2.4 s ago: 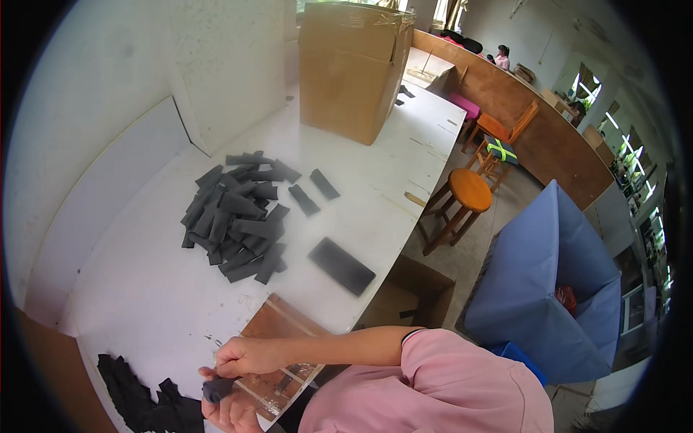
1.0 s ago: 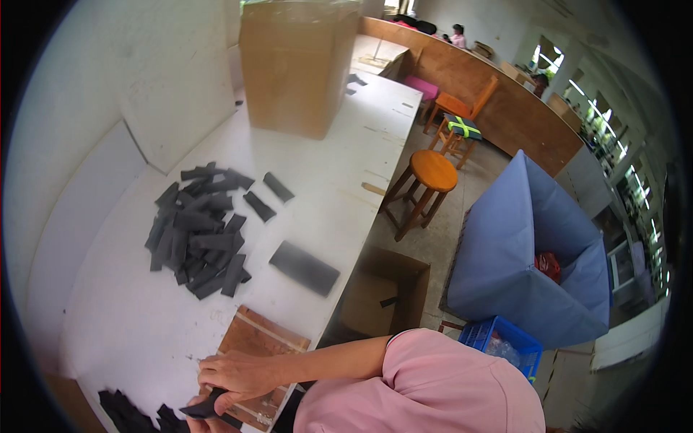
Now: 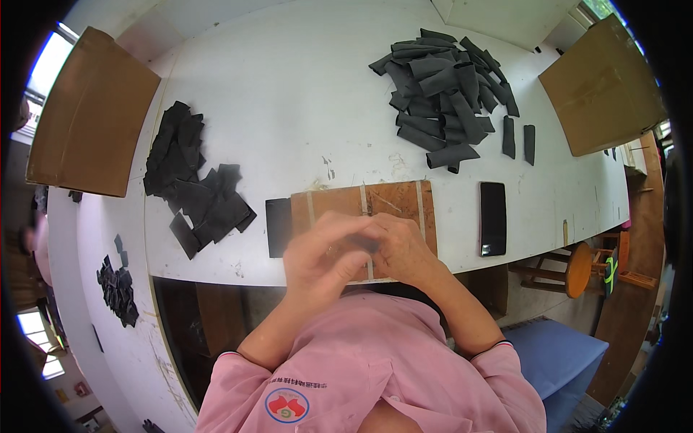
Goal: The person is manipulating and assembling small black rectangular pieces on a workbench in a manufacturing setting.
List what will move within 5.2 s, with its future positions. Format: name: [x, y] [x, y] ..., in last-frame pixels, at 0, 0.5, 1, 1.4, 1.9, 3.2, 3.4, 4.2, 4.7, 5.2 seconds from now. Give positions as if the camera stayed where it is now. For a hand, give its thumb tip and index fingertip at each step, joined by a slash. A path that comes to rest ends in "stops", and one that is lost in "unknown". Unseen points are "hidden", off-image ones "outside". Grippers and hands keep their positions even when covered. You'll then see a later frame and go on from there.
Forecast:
black fabric sleeve: [357, 240] [335, 240] [464, 82] hidden hidden hidden hidden hidden hidden hidden
black fabric sleeve: [278, 226] [278, 226] [278, 226] [296, 230] [389, 270] [374, 249] [356, 239] [340, 244] [335, 270] [372, 289]
left hand: [371, 258]/[367, 221] [303, 234]/[307, 238] [270, 210]/[262, 203] [291, 220]/[287, 223] [346, 269]/[348, 250] [355, 258]/[346, 256] [341, 255]/[334, 248] [312, 252]/[311, 245] [326, 266]/[324, 246] [366, 288]/[359, 270]
right hand: [361, 251]/[364, 237] [351, 250]/[368, 246] [438, 113]/[412, 149] [357, 276]/[361, 267] [368, 279]/[372, 258] [351, 263]/[358, 261] [352, 256]/[357, 256] [335, 250]/[333, 259] [339, 257]/[344, 260] [370, 261]/[373, 267]

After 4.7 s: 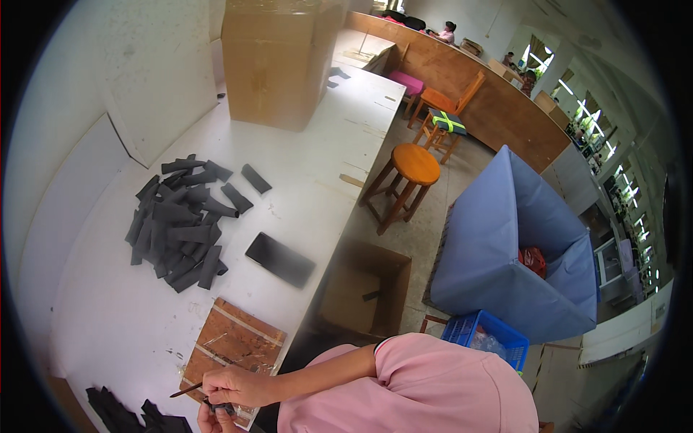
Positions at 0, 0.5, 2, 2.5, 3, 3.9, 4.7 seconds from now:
black fabric sleeve: [220, 407] [246, 394] [214, 371] [208, 381] [223, 369] [226, 372] [213, 361]
left hand: [218, 409]/[206, 400] [219, 406]/[213, 400] [194, 383]/[168, 376] [187, 397]/[184, 397] [206, 376]/[206, 375] [197, 388]/[191, 381] [184, 396]/[190, 391]
right hand: [212, 399]/[219, 398] [218, 388]/[226, 388] [189, 367]/[201, 373] [206, 380]/[208, 370] [217, 380]/[214, 371] [222, 383]/[215, 373] [195, 382]/[209, 377]

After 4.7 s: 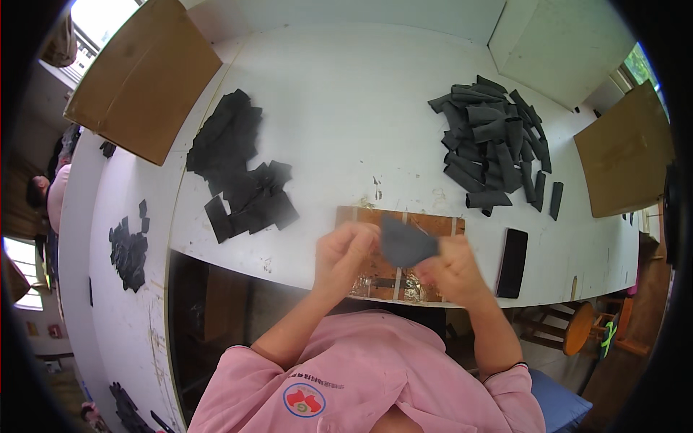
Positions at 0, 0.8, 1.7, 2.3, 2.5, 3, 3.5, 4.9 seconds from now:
black fabric sleeve: [406, 242] [488, 183] stops
black fabric sleeve: hidden [383, 287] [406, 276] [403, 268] [402, 257] [381, 289] [367, 293] [372, 249]
left hand: [369, 236]/[375, 239] [379, 285]/[375, 275] [402, 290]/[400, 292] [385, 281]/[386, 274] [370, 273]/[371, 269] [368, 288]/[368, 283] [360, 280]/[363, 272] [361, 261]/[357, 249]
right hand: [417, 258]/[418, 263] [383, 283]/[389, 274] [408, 286]/[416, 281] [402, 286]/[407, 288] [389, 280]/[397, 280] [382, 305]/[382, 286] [376, 297]/[384, 290] [370, 264]/[371, 275]

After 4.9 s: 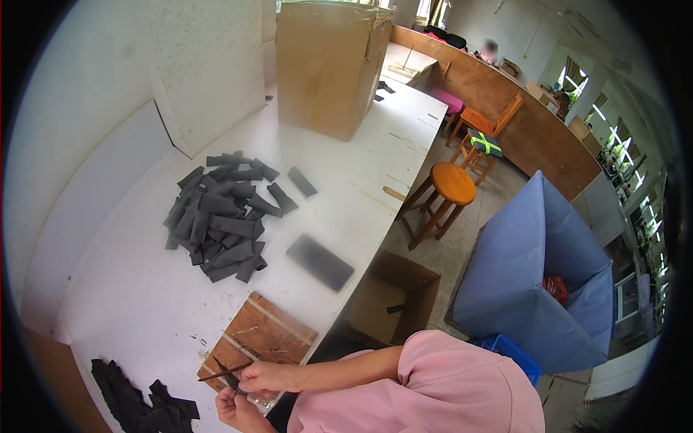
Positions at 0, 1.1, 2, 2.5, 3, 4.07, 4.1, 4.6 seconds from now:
black fabric sleeve: [231, 379] [213, 374] [249, 360] [249, 366] [237, 366] [255, 358] [252, 355] [234, 373]
left hand: [238, 390]/[229, 387] [180, 379]/[174, 360] [219, 379]/[209, 372] [218, 382]/[214, 382] [216, 388]/[214, 388] [233, 363]/[230, 362] [233, 361]/[230, 361] [180, 400]/[188, 392]
right hand: [240, 388]/[250, 392] [202, 356]/[210, 362] [213, 360]/[222, 355] [239, 372]/[241, 366] [238, 366]/[234, 363] [240, 371]/[235, 365] [240, 370]/[234, 365] [232, 378]/[235, 368]

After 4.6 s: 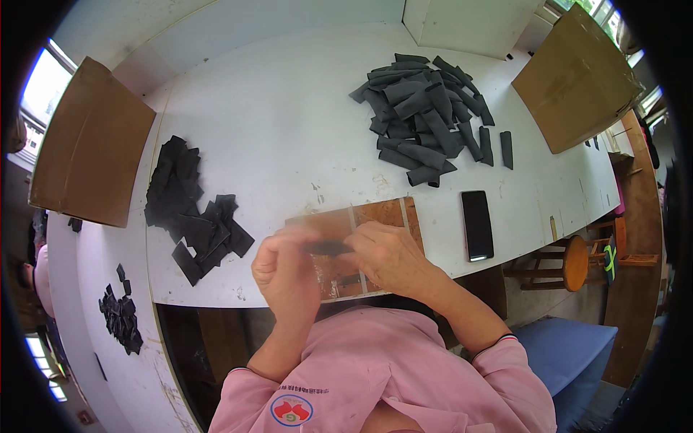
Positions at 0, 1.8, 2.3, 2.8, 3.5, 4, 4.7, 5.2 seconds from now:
black fabric sleeve: [327, 248] hidden [450, 189] stops
black fabric sleeve: [186, 264] [186, 264] [186, 264] [196, 259] [377, 253] [382, 251] [380, 250] [355, 254]
bunch of black fabric pieces: [217, 231] [216, 225] [284, 225] stops
left hand: [284, 246]/[301, 244] [226, 222]/[224, 220] [308, 246]/[289, 221] [202, 254]/[201, 256] [354, 262]/[359, 261] [352, 272]/[353, 266] [351, 272]/[350, 271] [343, 272]/[341, 269]

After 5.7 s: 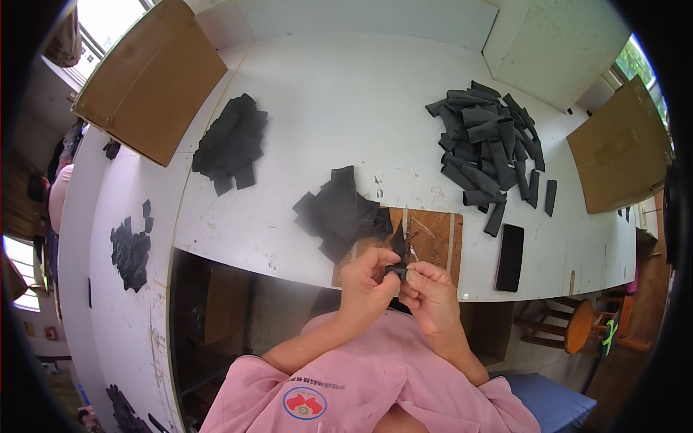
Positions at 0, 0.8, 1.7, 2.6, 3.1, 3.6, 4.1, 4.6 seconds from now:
black fabric sleeve: [397, 255] [415, 274] [412, 230] [407, 235] [413, 239] [410, 238] [421, 243] [417, 239]
left hand: [394, 271]/[396, 257] [406, 280]/[413, 262] [385, 222]/[403, 210] [391, 237]/[392, 235] [415, 250]/[418, 238] [411, 244]/[413, 237] [419, 250]/[422, 241] [404, 233]/[406, 228]
right hand: [411, 275]/[408, 274] [416, 272]/[422, 269] [420, 229]/[420, 243] [403, 247]/[421, 240] [403, 252]/[411, 252] [402, 248]/[410, 248] [403, 251]/[407, 245] [402, 248]/[408, 242]

